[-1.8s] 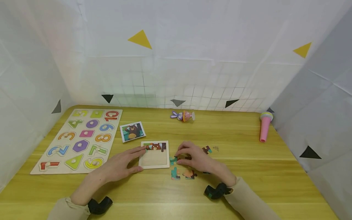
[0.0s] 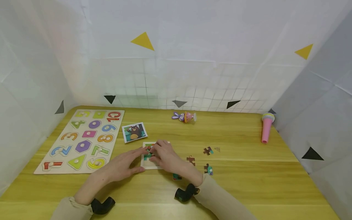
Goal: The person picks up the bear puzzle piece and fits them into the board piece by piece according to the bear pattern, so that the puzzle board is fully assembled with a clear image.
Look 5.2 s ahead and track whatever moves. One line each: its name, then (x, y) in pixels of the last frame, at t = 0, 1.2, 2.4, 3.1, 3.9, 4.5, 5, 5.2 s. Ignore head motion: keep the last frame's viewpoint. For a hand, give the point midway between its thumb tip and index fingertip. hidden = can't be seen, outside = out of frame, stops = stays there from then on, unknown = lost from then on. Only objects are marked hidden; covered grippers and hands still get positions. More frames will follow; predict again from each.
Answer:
right hand: (153, 156) (154, 154) (166, 146) (165, 146) (166, 146) (187, 152) (197, 160) (196, 161)

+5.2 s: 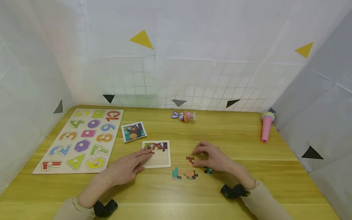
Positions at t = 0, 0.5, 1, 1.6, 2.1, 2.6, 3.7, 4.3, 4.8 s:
brown bear chest jigsaw piece: (190, 159) (190, 159) (190, 159) (189, 159) (186, 158) (171, 156) (157, 153) stops
right hand: (196, 161) (195, 161) (195, 161) (194, 160) (191, 158) (176, 156) (162, 153) stops

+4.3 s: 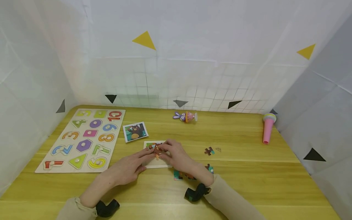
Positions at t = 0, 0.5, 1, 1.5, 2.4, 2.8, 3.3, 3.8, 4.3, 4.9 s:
right hand: (161, 153) (162, 153) (161, 152) (162, 153) (164, 152) (164, 153) (163, 154) (164, 153) (167, 153) (195, 147)

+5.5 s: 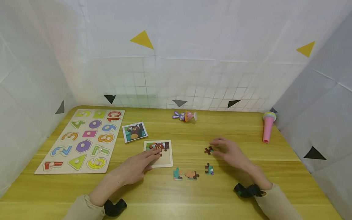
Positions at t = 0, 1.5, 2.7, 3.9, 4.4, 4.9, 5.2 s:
dark brown and teal edge jigsaw piece: (209, 150) (209, 151) (209, 148) (170, 151) (166, 152) stops
right hand: (214, 148) (214, 151) (215, 148) (176, 151) (169, 152) stops

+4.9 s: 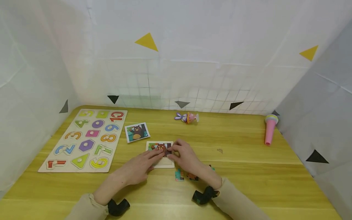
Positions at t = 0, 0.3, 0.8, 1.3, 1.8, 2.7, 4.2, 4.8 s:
right hand: (171, 154) (172, 154) (173, 156) (175, 155) (184, 162) (183, 175) stops

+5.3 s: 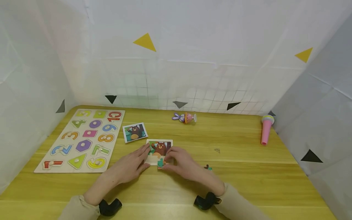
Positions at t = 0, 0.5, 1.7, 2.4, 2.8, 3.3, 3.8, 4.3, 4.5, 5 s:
teal corner jigsaw piece: (161, 164) (151, 159) (152, 158) stops
right hand: (166, 165) (156, 162) (166, 149) (167, 148) (169, 148) (169, 148) (171, 150) (188, 157) (193, 160) (196, 166)

